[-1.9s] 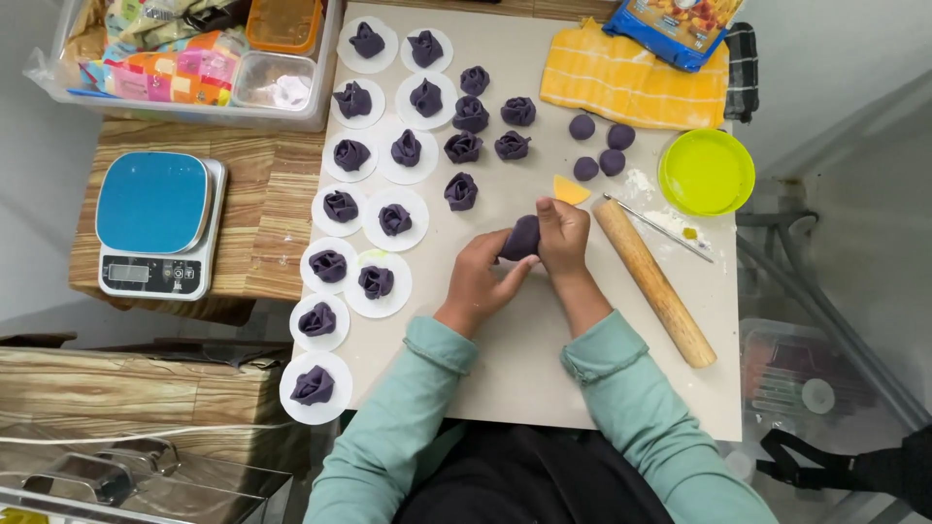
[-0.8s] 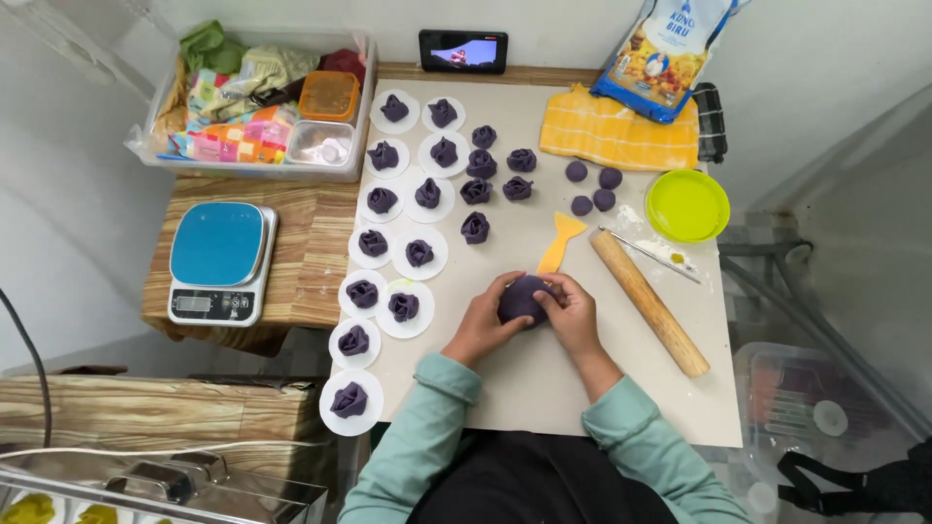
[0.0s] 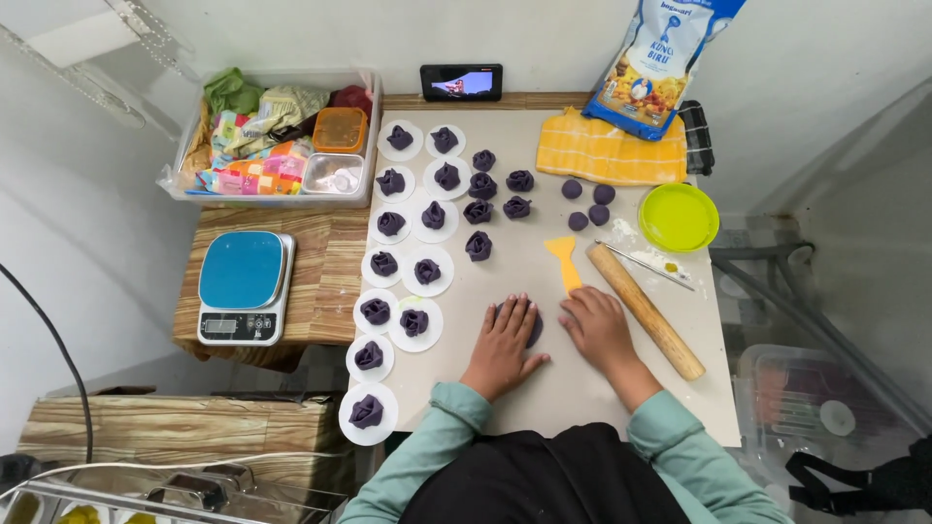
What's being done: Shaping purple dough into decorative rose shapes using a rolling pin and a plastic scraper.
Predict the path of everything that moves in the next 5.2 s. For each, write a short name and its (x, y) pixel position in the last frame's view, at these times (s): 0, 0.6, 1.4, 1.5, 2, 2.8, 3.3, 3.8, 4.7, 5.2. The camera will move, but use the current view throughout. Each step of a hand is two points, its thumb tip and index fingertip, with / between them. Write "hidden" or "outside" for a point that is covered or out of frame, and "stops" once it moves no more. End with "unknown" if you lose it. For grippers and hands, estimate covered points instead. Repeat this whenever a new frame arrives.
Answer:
wooden rolling pin: (645, 311) (652, 302) (528, 334) (530, 333) (527, 312) (530, 336) (527, 321) (525, 295) (527, 336) (529, 347)
left hand: (551, 355)/(534, 307) (522, 336)/(502, 296) (497, 322)/(487, 290) (498, 320)/(490, 287) (500, 295)/(482, 250) (513, 336)/(488, 294) (517, 310)/(482, 269) (512, 260)/(475, 220) (514, 348)/(475, 305) (501, 351)/(479, 319)
right hand: (560, 318)/(563, 304) (633, 312)/(654, 292) (537, 329)/(546, 293) (538, 323)/(545, 290) (543, 293)/(545, 249) (539, 333)/(551, 292) (536, 301)/(547, 265) (528, 257)/(553, 212) (536, 342)/(548, 300) (549, 365)/(552, 335)

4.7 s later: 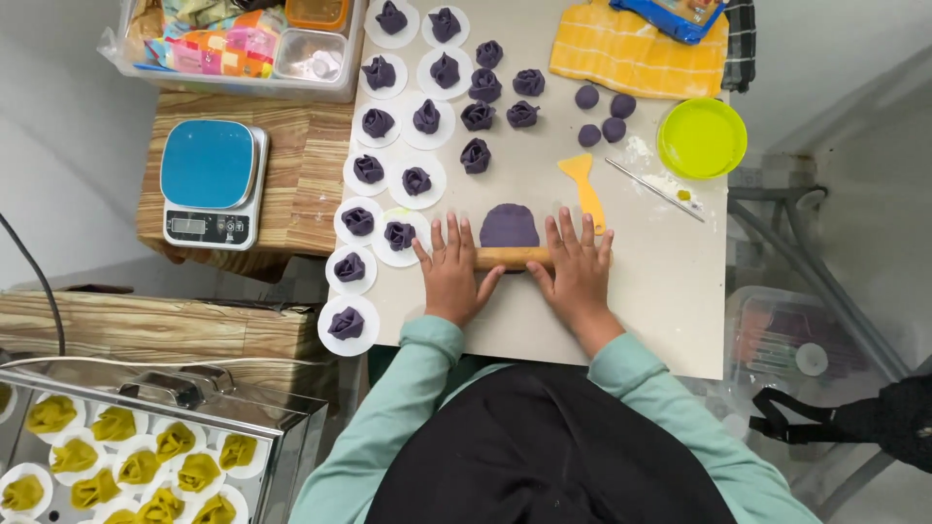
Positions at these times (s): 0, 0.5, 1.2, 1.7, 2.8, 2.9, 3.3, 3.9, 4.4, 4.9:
flat purple dough piece: (510, 237) (510, 237) (512, 244) (523, 255) (519, 251) (519, 250) (528, 247) (516, 247) stops
wooden rolling pin: (520, 258) (522, 270) (647, 232) (650, 231) (651, 228) (649, 228) stops
left hand: (505, 269)/(467, 220) (491, 271)/(470, 236) (508, 223)/(503, 210) (520, 243)/(521, 239) (501, 232)/(491, 228) (501, 232)/(497, 232) (513, 235)/(509, 220) (525, 274)/(498, 228) (529, 281)/(492, 238) (521, 281)/(482, 237)
right hand: (529, 264)/(547, 220) (540, 289)/(547, 259) (651, 247)/(633, 250) (655, 245)/(634, 248) (653, 241)/(635, 246) (652, 241)/(634, 245) (653, 242)/(634, 245) (651, 242)/(632, 246) stops

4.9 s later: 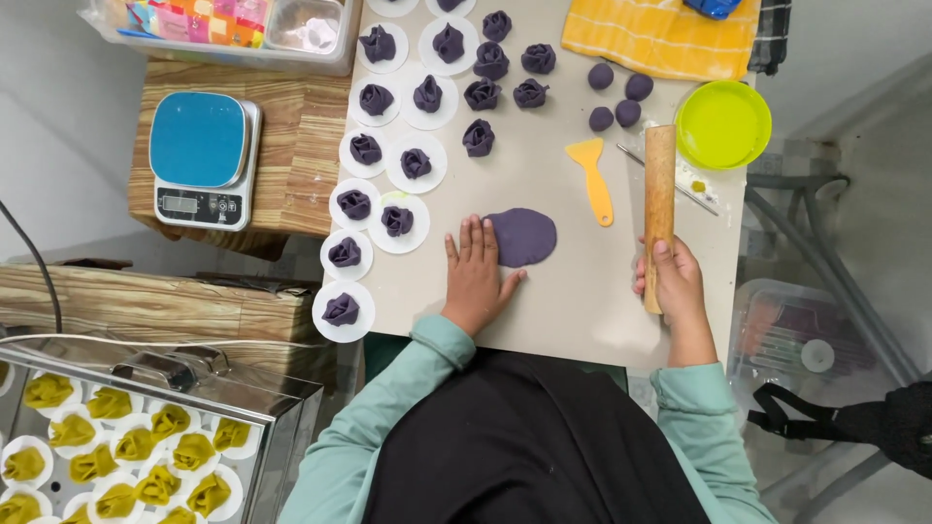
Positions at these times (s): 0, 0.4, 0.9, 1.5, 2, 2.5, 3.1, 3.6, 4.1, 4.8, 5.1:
left hand: (526, 271)/(488, 223) (535, 273)/(497, 219) (544, 282)/(508, 221) (535, 273)/(497, 215) (560, 286)/(523, 220) (560, 297)/(541, 226) (579, 284)/(562, 226) (561, 251)/(563, 214) (571, 252)/(563, 211) (553, 231)/(561, 190) (558, 228)/(561, 190)

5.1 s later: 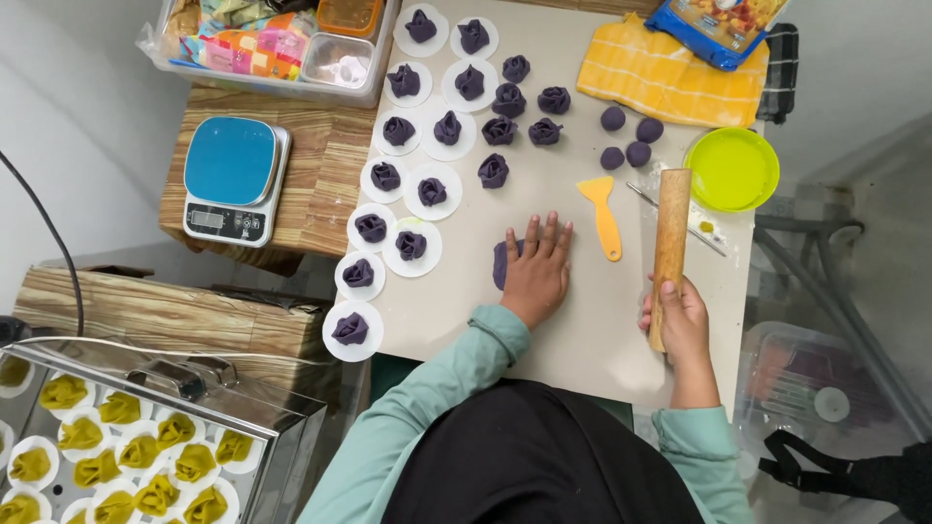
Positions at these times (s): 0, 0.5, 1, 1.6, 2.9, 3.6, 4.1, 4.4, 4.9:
left hand: (564, 262)/(569, 225) (548, 258)/(514, 213) (555, 264)/(526, 214) (566, 253)/(564, 218) (560, 268)/(564, 232) (540, 269)/(528, 226) (541, 274)/(533, 246) (530, 269)/(532, 256) (556, 295)/(559, 256)

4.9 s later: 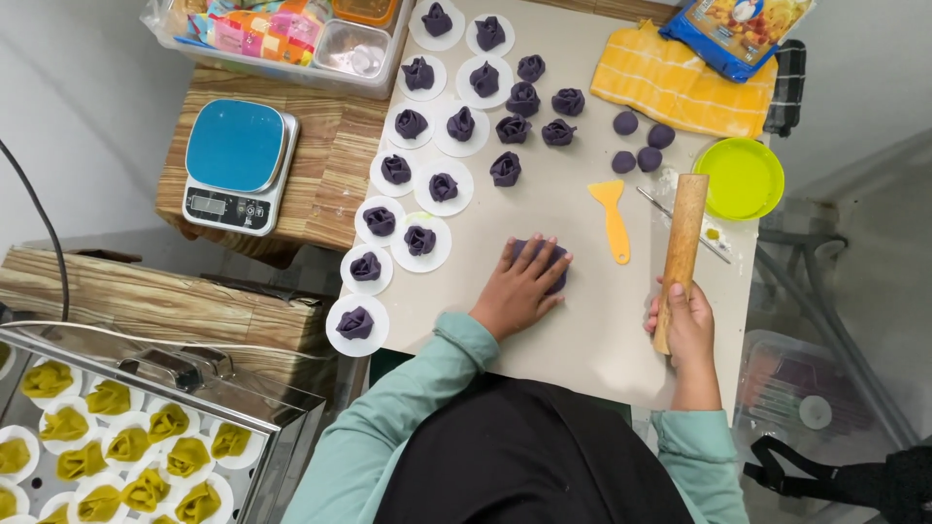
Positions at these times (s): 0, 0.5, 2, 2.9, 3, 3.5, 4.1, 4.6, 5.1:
wooden rolling pin: (679, 263) (677, 266) (546, 282) (549, 244) (548, 243) (549, 260) (550, 288) (551, 257) (552, 260)
left hand: (566, 296)/(569, 257) (561, 301)/(573, 271) (527, 273)/(502, 228) (533, 207)/(513, 161) (536, 205)/(514, 157) (534, 240)/(508, 190) (521, 306)/(507, 255) (542, 246)/(515, 190) (542, 248)/(508, 193)
right hand: (679, 281)/(663, 278) (678, 283)/(660, 281) (559, 296)/(565, 273) (569, 220)/(577, 186) (568, 219)/(580, 181) (565, 246)/(581, 209) (549, 317)/(580, 271) (555, 241)/(574, 201) (555, 248)/(573, 208)

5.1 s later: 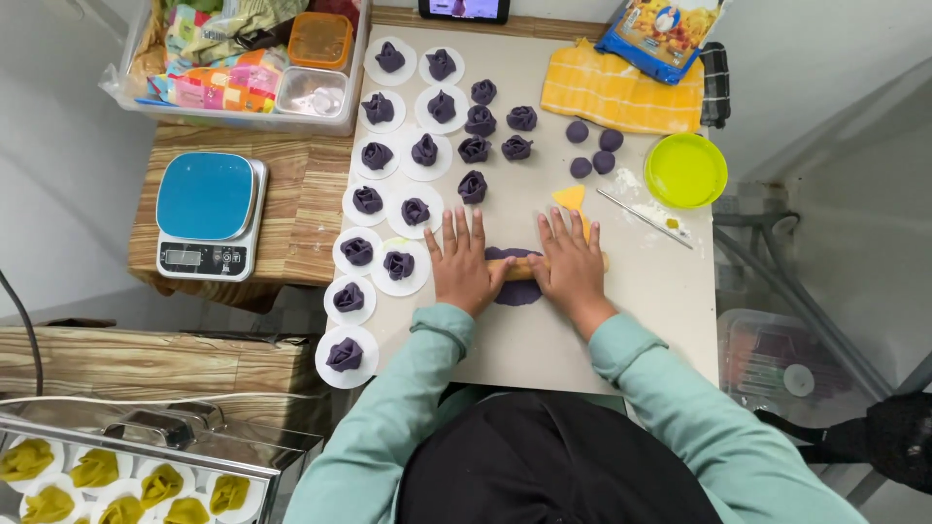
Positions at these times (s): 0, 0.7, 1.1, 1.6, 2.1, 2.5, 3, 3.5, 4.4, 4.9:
wooden rolling pin: (527, 268) (529, 269) (527, 259) (530, 295) (528, 261) (528, 276) (573, 278) (655, 266) stops
left hand: (517, 258)/(477, 211) (517, 261)/(480, 215) (513, 236)/(474, 190) (516, 319)/(486, 274) (516, 240)/(477, 195) (517, 274)/(483, 236) (506, 303)/(464, 257) (508, 303)/(489, 260) (515, 302)/(492, 251) (519, 298)/(508, 247)
right hand: (528, 256)/(540, 216) (530, 260)/(533, 228) (532, 238)/(536, 200) (532, 321)/(543, 283) (531, 239)/(533, 205) (533, 273)/(534, 239) (573, 294)/(586, 270) (648, 280)/(671, 259) (513, 284)/(516, 254) (514, 277)/(515, 249)

